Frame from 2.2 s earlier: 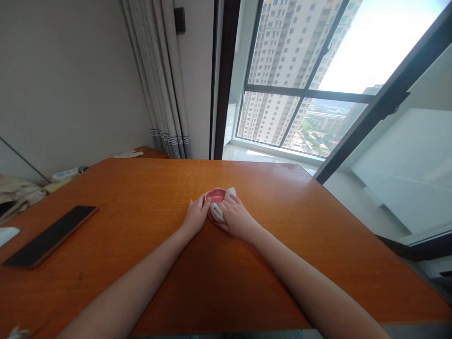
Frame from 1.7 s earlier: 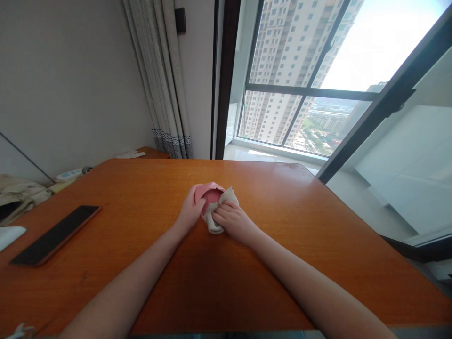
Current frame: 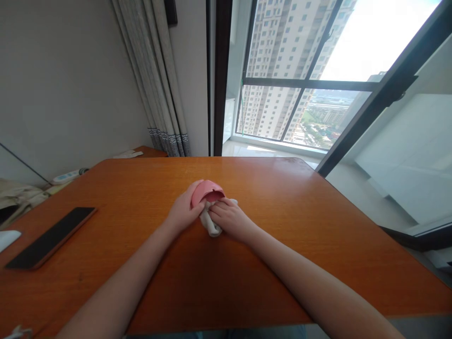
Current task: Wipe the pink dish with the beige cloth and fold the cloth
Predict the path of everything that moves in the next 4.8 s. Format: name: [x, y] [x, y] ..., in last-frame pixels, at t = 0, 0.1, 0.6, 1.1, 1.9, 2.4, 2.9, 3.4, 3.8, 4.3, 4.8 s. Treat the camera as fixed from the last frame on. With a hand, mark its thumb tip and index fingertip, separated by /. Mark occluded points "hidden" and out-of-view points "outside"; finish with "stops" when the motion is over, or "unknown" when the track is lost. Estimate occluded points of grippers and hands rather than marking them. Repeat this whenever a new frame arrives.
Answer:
beige cloth: [211, 219] [212, 222] [212, 223] [210, 220] [217, 214] [217, 216] [217, 217] [215, 218] [236, 203] [203, 218] [216, 217]
left hand: [206, 202]/[204, 183] [207, 204]/[202, 181] [206, 204]/[203, 185] [205, 201]/[202, 181] [213, 202]/[200, 181] [211, 202]/[198, 180] [210, 202]/[197, 180] [207, 199]/[196, 178] [198, 195]/[198, 190] unknown
right hand: [212, 218]/[210, 219] [213, 218]/[211, 220] [213, 218]/[211, 219] [211, 217]/[209, 217] [217, 213]/[215, 215] [217, 214]/[215, 213] [218, 214]/[216, 214] [218, 215]/[215, 214] [232, 203]/[227, 192] [210, 225]/[200, 205] [217, 212]/[212, 210]

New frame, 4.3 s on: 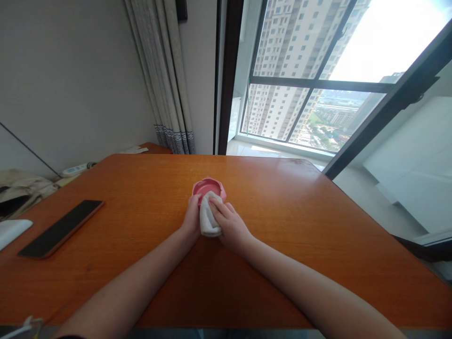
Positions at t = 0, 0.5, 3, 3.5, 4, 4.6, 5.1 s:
pink faceted dish: [215, 195] [217, 193] [216, 195] [219, 193] [216, 195] [212, 196] [227, 205]
beige cloth: [210, 216] [223, 216] [227, 217] [228, 215] [221, 214] [235, 201] [246, 195]
right hand: [217, 223]/[207, 203] [224, 210]/[219, 208] [228, 207]/[223, 206] [229, 207]/[228, 209] [223, 209]/[221, 209] [225, 205]/[221, 192] [238, 195]/[233, 191]

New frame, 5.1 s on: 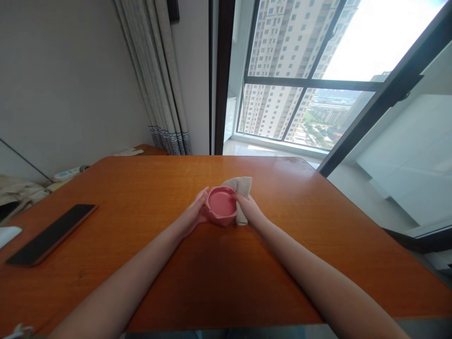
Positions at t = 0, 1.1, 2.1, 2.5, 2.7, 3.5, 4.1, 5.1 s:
pink faceted dish: [222, 205] [221, 204] [213, 197] [212, 203] [210, 195] [214, 205] stops
beige cloth: [241, 194] [239, 197] [227, 212] [230, 211] [222, 217] [232, 212] [227, 215] [229, 215]
left hand: [209, 193]/[217, 189] [207, 191]/[215, 192] [202, 189]/[206, 185] [201, 191]/[208, 189] [203, 192]/[203, 187] [206, 193]/[205, 190] [199, 189]/[201, 187] [202, 193]/[204, 190]
right hand: [232, 194]/[228, 191] [231, 193]/[226, 189] [228, 193]/[219, 189] [228, 195]/[218, 194] [225, 196]/[216, 195] [228, 194]/[218, 193] stops

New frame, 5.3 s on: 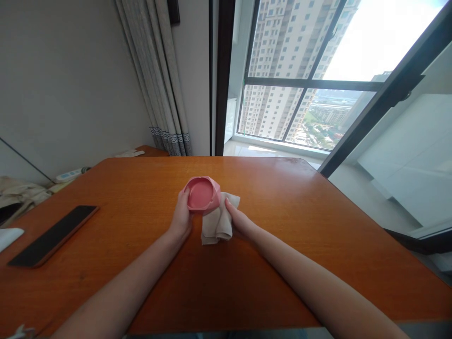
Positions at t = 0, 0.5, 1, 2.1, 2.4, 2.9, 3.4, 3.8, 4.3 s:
pink faceted dish: [202, 195] [222, 198] [286, 185] [288, 188] stops
beige cloth: [220, 220] [225, 226] [226, 217] [227, 225] [215, 213] [221, 203] stops
left hand: [189, 188]/[192, 184] [202, 190]/[216, 190] [227, 246]/[229, 231] [216, 205]/[224, 206] [194, 190]/[197, 190] [188, 201]/[183, 204] [191, 203]/[182, 208] [191, 203]/[186, 206] [187, 199]/[182, 205]
right hand: [224, 198]/[213, 205] [237, 192]/[234, 180] [302, 179]/[294, 180] [294, 175]/[294, 165] [215, 218]/[213, 220] [245, 200]/[252, 190] [251, 201]/[257, 189] [251, 202]/[250, 190] [254, 205]/[251, 194]

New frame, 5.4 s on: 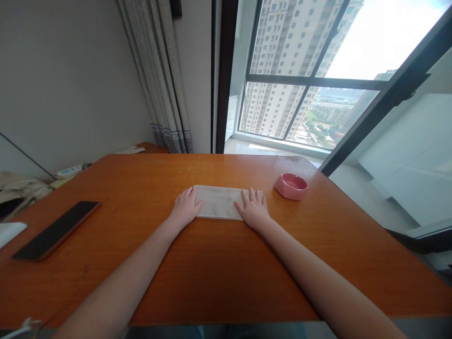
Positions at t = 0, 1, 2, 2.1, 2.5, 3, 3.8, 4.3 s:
beige cloth: [221, 202] [219, 201] [309, 225] stops
left hand: [202, 199]/[198, 189] [226, 215]/[233, 215] [228, 219]/[229, 223] [228, 219]/[229, 222] [223, 223]/[230, 219] [223, 224]/[230, 220] [225, 219]/[232, 206] [226, 215]/[230, 212]
right hand: [235, 202]/[243, 191] [237, 203]/[229, 195] [321, 230]/[320, 232] [319, 223]/[313, 225] [221, 218]/[208, 207] [222, 218]/[209, 209] [238, 202]/[229, 185] [280, 189]/[285, 188]

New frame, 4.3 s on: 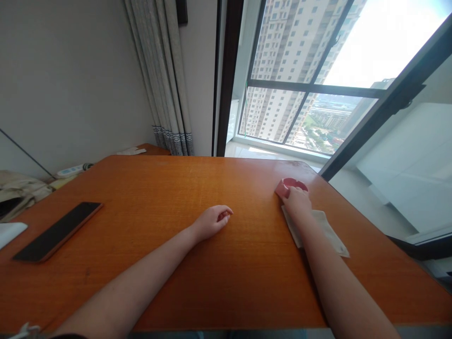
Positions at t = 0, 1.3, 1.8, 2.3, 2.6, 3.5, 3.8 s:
pink faceted dish: [291, 188] [169, 182] [166, 183] stops
beige cloth: [321, 230] [321, 230] [299, 230] [239, 223] [221, 225] [136, 221] [136, 221]
left hand: [229, 218]/[232, 216] [175, 192]/[173, 187] [172, 191]/[170, 185] [242, 240]/[250, 227] [215, 232]/[219, 218] [217, 203]/[220, 200] [240, 209]/[244, 205]
right hand: [281, 194]/[286, 193] [270, 192]/[269, 185] [290, 221]/[287, 215] [229, 207]/[231, 198] [252, 195]/[251, 188] [241, 197]/[238, 194] [237, 205]/[230, 192]

